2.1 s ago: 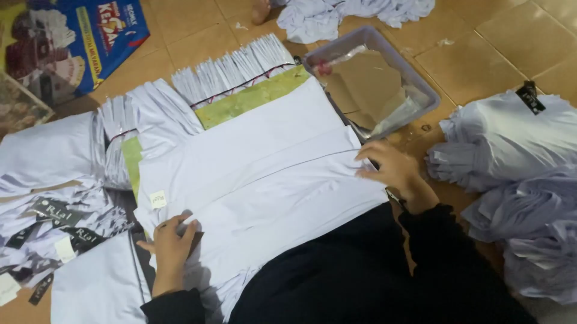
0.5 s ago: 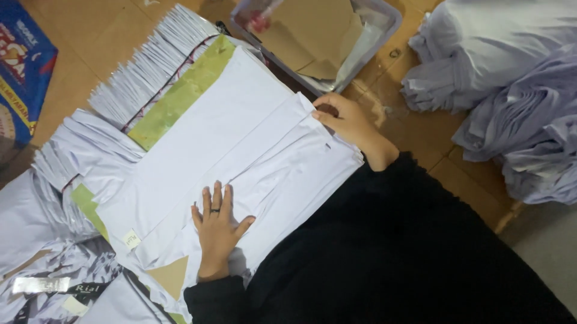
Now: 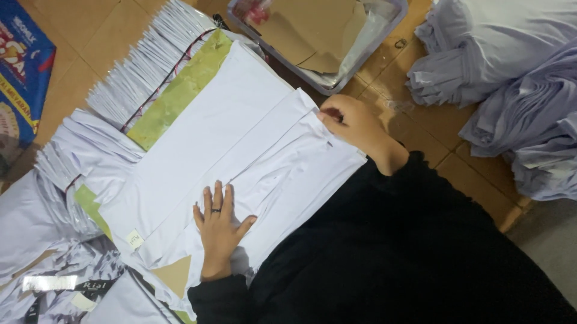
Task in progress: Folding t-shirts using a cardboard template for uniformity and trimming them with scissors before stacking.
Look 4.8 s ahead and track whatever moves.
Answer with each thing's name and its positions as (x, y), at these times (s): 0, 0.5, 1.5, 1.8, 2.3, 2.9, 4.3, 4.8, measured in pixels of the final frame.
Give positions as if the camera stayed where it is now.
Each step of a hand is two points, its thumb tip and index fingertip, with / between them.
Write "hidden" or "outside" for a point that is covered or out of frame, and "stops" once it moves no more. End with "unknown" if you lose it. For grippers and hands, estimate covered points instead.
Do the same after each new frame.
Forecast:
white long-sleeved shirt with black tag: (248, 196) (246, 197) (255, 187) (256, 178) (256, 167) stops
black-handled scissors: hidden hidden hidden (396, 134) (396, 134) (396, 134) (379, 115) (384, 104)
left hand: (258, 217)/(230, 186) (258, 218)/(229, 186) (256, 213)/(225, 180) (317, 154)/(308, 136) (311, 136)/(308, 130) (313, 126)/(313, 127) (308, 122)/(308, 123) (308, 124)/(308, 123)
right hand: (320, 119)/(320, 113) (323, 120)/(324, 120) (356, 106)/(353, 97) (326, 125)/(324, 121) (347, 100)/(342, 96) (330, 110)/(331, 111) (382, 137)/(376, 128) (369, 131)/(386, 75)

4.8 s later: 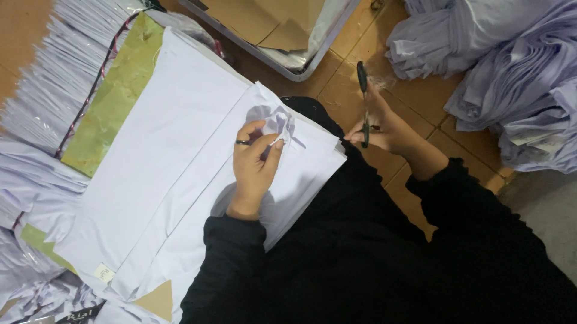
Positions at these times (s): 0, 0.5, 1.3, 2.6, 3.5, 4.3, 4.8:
black-handled scissors: (365, 108) (350, 124) (311, 142) (367, 103) (379, 104) stops
left hand: (279, 140)/(279, 139) (277, 139)/(278, 138) (273, 139)/(276, 141) (262, 140)/(256, 127) (292, 142)/(257, 112) stops
right hand: (350, 135)/(365, 72) (333, 135)/(324, 114) (321, 152)/(310, 132) (371, 122)/(369, 95) (298, 129)/(294, 116) (346, 110)/(342, 95) (340, 91)/(339, 94)

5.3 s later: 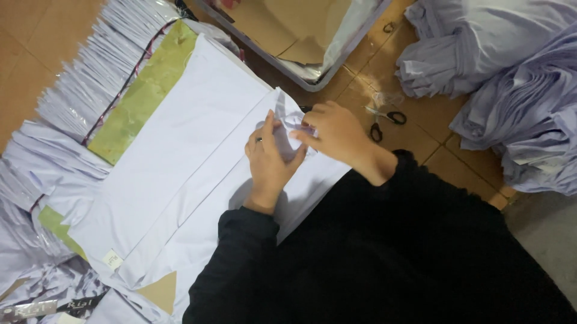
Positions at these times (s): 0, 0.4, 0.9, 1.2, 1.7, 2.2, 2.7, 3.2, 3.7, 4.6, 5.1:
white long-sleeved shirt with black tag: (229, 194) (229, 195) (228, 196) (227, 196) (229, 194) (221, 216) (220, 217) (212, 237) (216, 227) (201, 228) (216, 205)
left hand: (304, 148)/(270, 114) (307, 148)/(269, 112) (304, 140)/(287, 111) (305, 142)/(279, 110) (296, 144)/(259, 109) (270, 161)/(272, 158) (195, 240)/(196, 224) (148, 311)/(145, 296) (157, 293)/(132, 283) (220, 314)/(226, 282) (128, 311)/(126, 286)
right hand: (295, 133)/(307, 128) (290, 132)/(293, 122) (294, 92)/(285, 86) (275, 107)/(273, 94) (298, 135)/(300, 114) (267, 170)/(255, 159) (314, 135)/(298, 135) (217, 250)/(190, 237) (213, 270)/(190, 244) (214, 262)/(208, 242) (232, 249)/(224, 233)

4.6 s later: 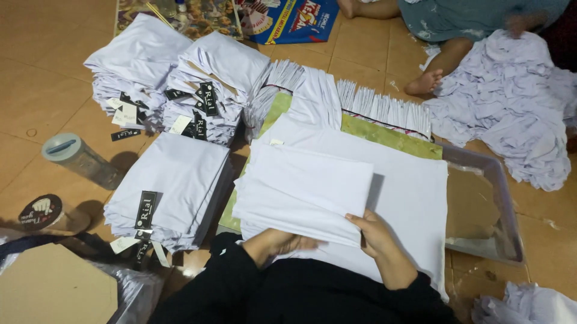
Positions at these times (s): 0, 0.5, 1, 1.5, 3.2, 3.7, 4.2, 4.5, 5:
white long-sleeved shirt with black tag: (305, 195) (320, 200) (322, 209) (217, 163) (174, 185) stops
white long-sleeved shirt: (383, 189) (383, 189) (383, 189) (383, 189) hidden hidden (347, 190) (342, 194) (340, 200)
brown cardboard template: (471, 205) (471, 205) (471, 205) (471, 205) (471, 205) (475, 195) (469, 197) (522, 198) (516, 141)
left hand: (320, 237)/(335, 232) (260, 166)/(270, 158) (279, 185)/(276, 170) (169, 185)/(174, 190) unknown
right hand: (345, 215)/(339, 205) (362, 225)/(354, 214) (368, 226)/(363, 215) (359, 217)/(341, 209) (439, 232)/(443, 228) (445, 223)/(442, 221) (480, 239)/(469, 223) (557, 217)/(560, 207) (507, 208)/(529, 210)

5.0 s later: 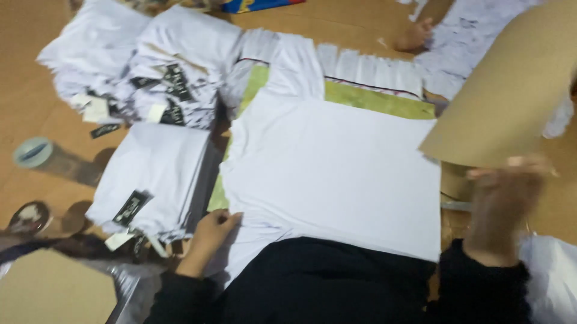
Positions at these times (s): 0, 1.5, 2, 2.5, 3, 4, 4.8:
white long-sleeved shirt: (329, 176) (334, 176) (345, 174) (344, 171) (343, 175) (333, 176) (332, 180)
brown cardboard template: (505, 95) (325, 162) (291, 162) stops
left hand: (240, 214)/(232, 223) (242, 219)/(243, 218) (248, 236)/(242, 231) (245, 245)/(241, 247) (246, 270)/(232, 272) (272, 201)/(284, 179) (271, 226)/(290, 201)
right hand: (498, 167)/(521, 168) (361, 182)/(364, 176) (330, 178)/(331, 170) (339, 179)/(353, 177) (343, 220)/(335, 216) (439, 199)/(439, 203) (440, 219)/(445, 217)

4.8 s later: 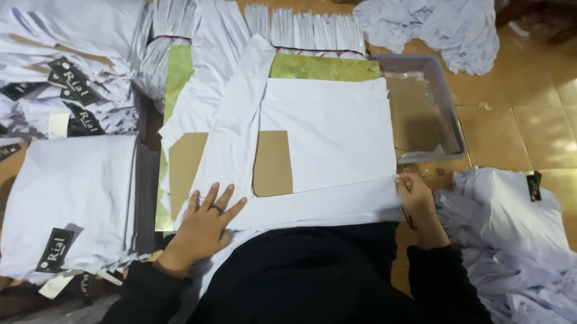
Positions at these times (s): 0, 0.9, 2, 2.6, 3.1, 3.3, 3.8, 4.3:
white long-sleeved shirt: (288, 162) (271, 162) (295, 157) (301, 152) (295, 161) (290, 155) (300, 155) (294, 160)
left hand: (230, 231)/(246, 200) (213, 191)/(198, 159) (203, 199)/(216, 188) (250, 204)/(247, 174) (177, 114)/(180, 102) (184, 99)/(183, 93) (205, 79)/(200, 81) (196, 172)/(200, 169)
right hand: (398, 180)/(402, 177) (268, 69)/(264, 63) (415, 171)/(402, 165) (374, 164)/(388, 145) (279, 129)/(277, 124) (272, 134)/(271, 129) (274, 137)/(275, 128) (281, 142)/(274, 131)

